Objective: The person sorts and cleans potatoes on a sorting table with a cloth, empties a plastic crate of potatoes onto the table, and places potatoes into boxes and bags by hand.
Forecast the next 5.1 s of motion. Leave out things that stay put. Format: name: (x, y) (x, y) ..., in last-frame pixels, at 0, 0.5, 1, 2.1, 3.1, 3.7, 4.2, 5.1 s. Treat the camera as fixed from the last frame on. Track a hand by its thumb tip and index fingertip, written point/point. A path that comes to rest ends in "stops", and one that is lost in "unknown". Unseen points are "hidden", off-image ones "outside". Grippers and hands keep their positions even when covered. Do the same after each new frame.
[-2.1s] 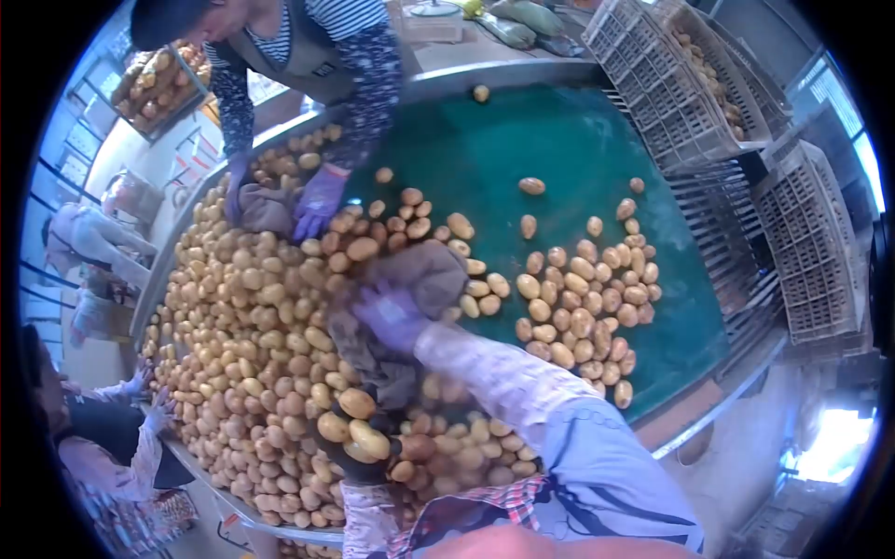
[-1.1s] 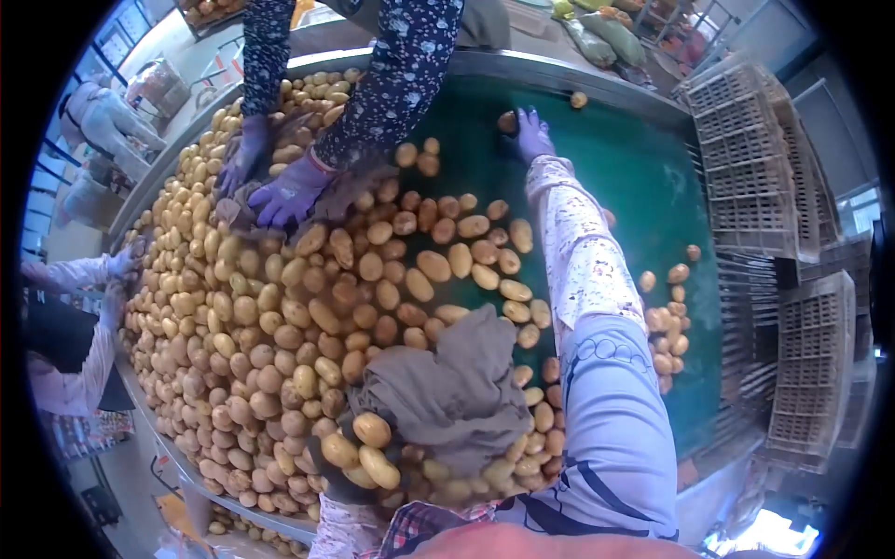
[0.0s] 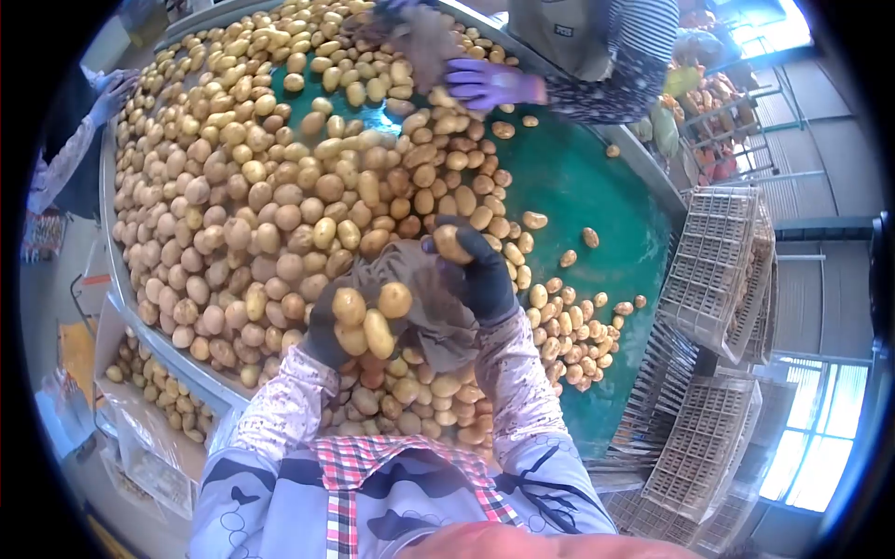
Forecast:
gray-brown cloth: (427, 296) (427, 296) (427, 296) (427, 296) (396, 316) (308, 268) (308, 199) (603, 398)
handful of potatoes: (369, 319) (367, 350) (340, 377) (352, 408) hidden hidden hidden hidden
single potato: (452, 243) (440, 305) (551, 345) hidden hidden hidden hidden hidden
left hand: (371, 304)/(378, 284) (337, 316)/(373, 315) (328, 358)/(333, 344) (333, 406)/(354, 375) (151, 409)/(147, 395) (243, 279)/(219, 223) (248, 201)/(227, 159) (580, 419)/(602, 400)
right hand: (452, 260)/(454, 224) (447, 312)/(454, 264) (513, 329)/(530, 303) (382, 432)/(379, 405) (439, 330)/(439, 315) (315, 257)/(327, 225) (319, 154)/(314, 141) (648, 383)/(655, 378)

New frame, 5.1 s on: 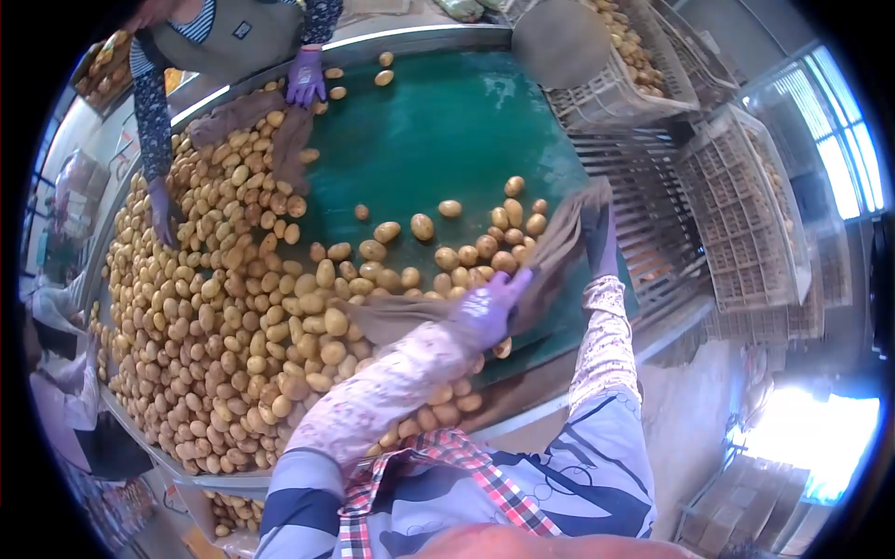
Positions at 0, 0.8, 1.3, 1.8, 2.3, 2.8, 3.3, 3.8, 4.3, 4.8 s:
gray-brown cloth: (538, 266) (278, 343) (357, 302) (405, 361) (233, 300) (417, 264) (273, 300) (273, 335) (349, 380) (254, 334)
left hand: (507, 312)/(517, 274) (219, 370)/(215, 354) (309, 392)/(301, 363) (370, 427)/(365, 395) (177, 332)/(166, 317) (417, 322)/(429, 324) (234, 372)/(220, 349) (238, 417)/(225, 397) (316, 454)/(312, 432) (204, 358)/(202, 344)
right hand: (584, 208)/(595, 195) (254, 266)/(260, 242) (425, 263)/(420, 255) (455, 328)/(472, 309) (231, 270)/(236, 259) (525, 178)/(525, 167) (307, 192)/(309, 181) (330, 290)/(326, 265) (422, 400)/(441, 362) (252, 365)/(256, 337)

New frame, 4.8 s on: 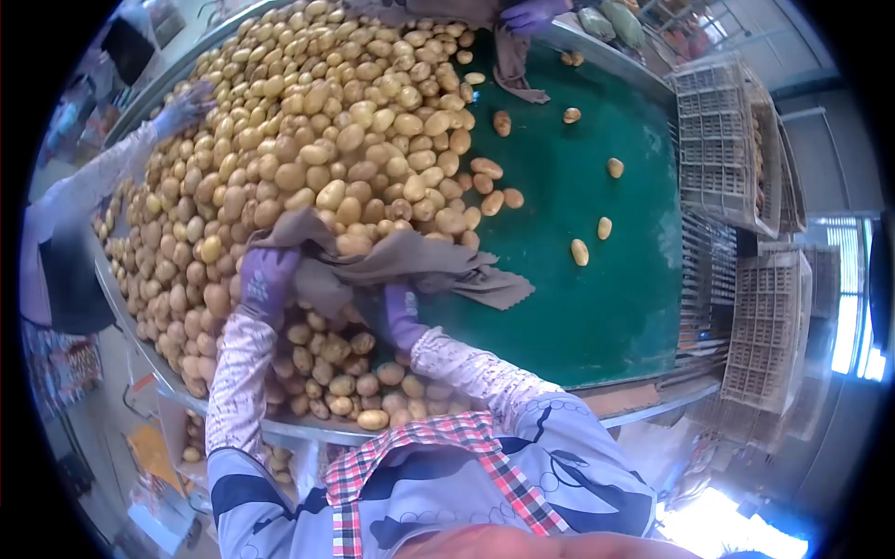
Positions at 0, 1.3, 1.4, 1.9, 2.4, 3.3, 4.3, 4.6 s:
gray-brown cloth: (378, 266) (361, 274) (326, 300) (312, 225) (288, 150) (270, 155) (393, 309) (349, 253)
left hand: (290, 268)/(296, 251) (258, 348)/(247, 322) (223, 358)/(211, 336) (258, 235)/(238, 206) (256, 162)/(244, 136) (271, 202)/(253, 160) (398, 368)/(393, 339) (336, 299)/(318, 267)
right hand: (351, 297)/(364, 266) (415, 228)/(437, 207) (377, 243)/(395, 218) (294, 189)/(292, 156) (278, 129)/(274, 111) (283, 191)/(284, 150) (453, 274)/(462, 253) (382, 226)/(383, 206)

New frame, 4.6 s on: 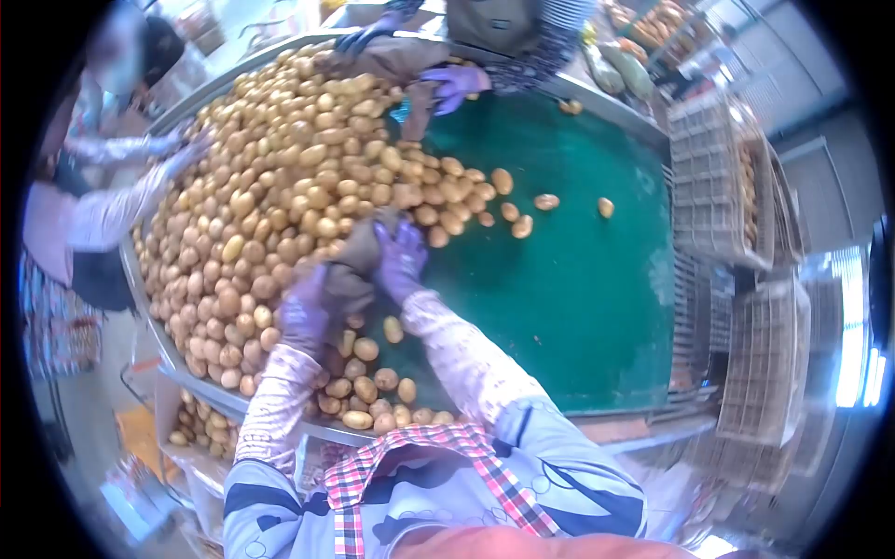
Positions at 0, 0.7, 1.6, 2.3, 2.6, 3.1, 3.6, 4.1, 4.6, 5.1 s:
gray-brown cloth: (355, 263) (571, 258) (383, 307) (414, 369) (390, 323) (236, 299) (255, 308) stops
left hand: (339, 299)/(327, 270) (551, 295)/(562, 272) (287, 395)/(278, 369) (377, 428)/(349, 389) (314, 343)/(313, 313) (183, 285)/(175, 263) (237, 369)/(229, 353) (419, 424)/(414, 417) (578, 416)/(578, 392) (615, 368)/(625, 348)
right hand: (387, 244)/(389, 227) (622, 214)/(633, 208) (505, 274)/(491, 246) (419, 411)/(418, 391) (336, 336)/(334, 328) (208, 322)/(217, 265) (444, 285)/(479, 276) (600, 314)/(606, 300) (706, 331)/(703, 328) (752, 268)/(747, 269)

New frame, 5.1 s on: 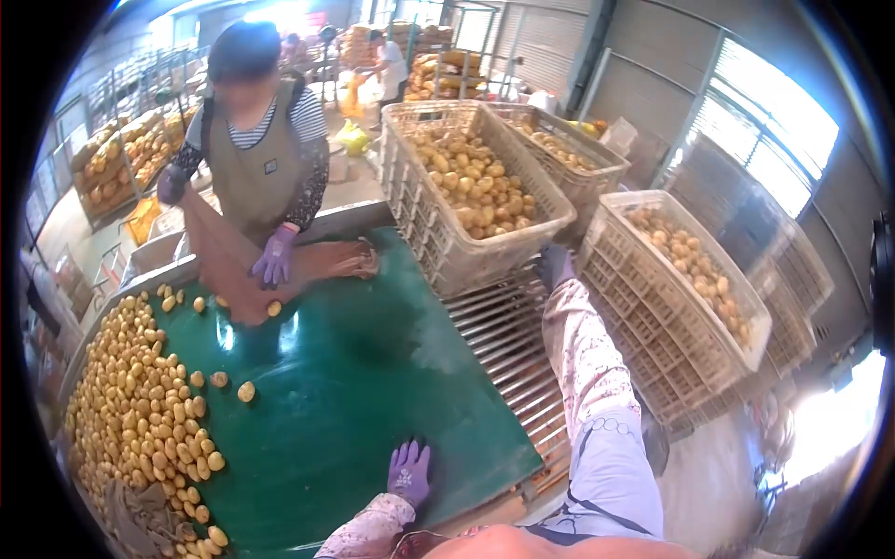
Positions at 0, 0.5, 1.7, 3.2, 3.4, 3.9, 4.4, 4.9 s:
white plastic crate: (473, 189) (470, 190) (482, 204) (391, 249) (341, 270) (296, 279) (315, 282) (198, 358)
left hand: (428, 472)/(425, 446) (436, 437)/(425, 415) (505, 240)/(498, 232) (367, 338)/(342, 338) (312, 383)/(297, 381) (307, 430)/(279, 415) (273, 440)/(271, 435) (180, 463)/(190, 439)
right hand: (536, 241)/(535, 248) (533, 217)/(523, 222) (535, 215)/(528, 216) (503, 232)/(492, 218) (404, 247)/(395, 239) (217, 348)/(211, 329) (412, 338)/(422, 322) (83, 424)/(76, 369)

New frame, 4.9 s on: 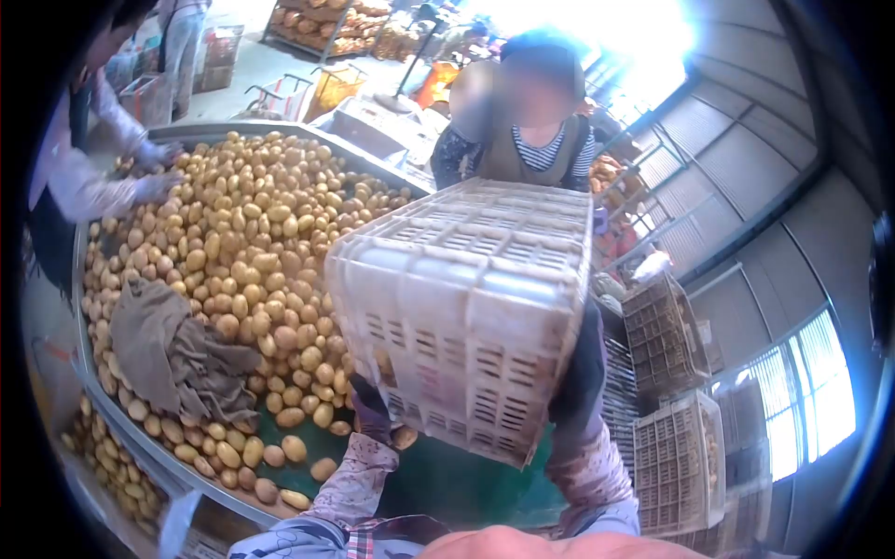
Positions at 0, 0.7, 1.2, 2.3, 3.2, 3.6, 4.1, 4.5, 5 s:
white plastic crate: (468, 307) (468, 218) (459, 257) (602, 488) outside outside outside outside outside
left hand: (356, 371)/(376, 353) (258, 222)/(305, 222) (262, 326)/(300, 308) (514, 499)/(504, 514) (617, 524)/(625, 513) outside outside unknown
right hand: (549, 348)/(570, 291) (381, 213)/(404, 128) (636, 331)/(635, 318) outside/(645, 554) outside outside outside unknown

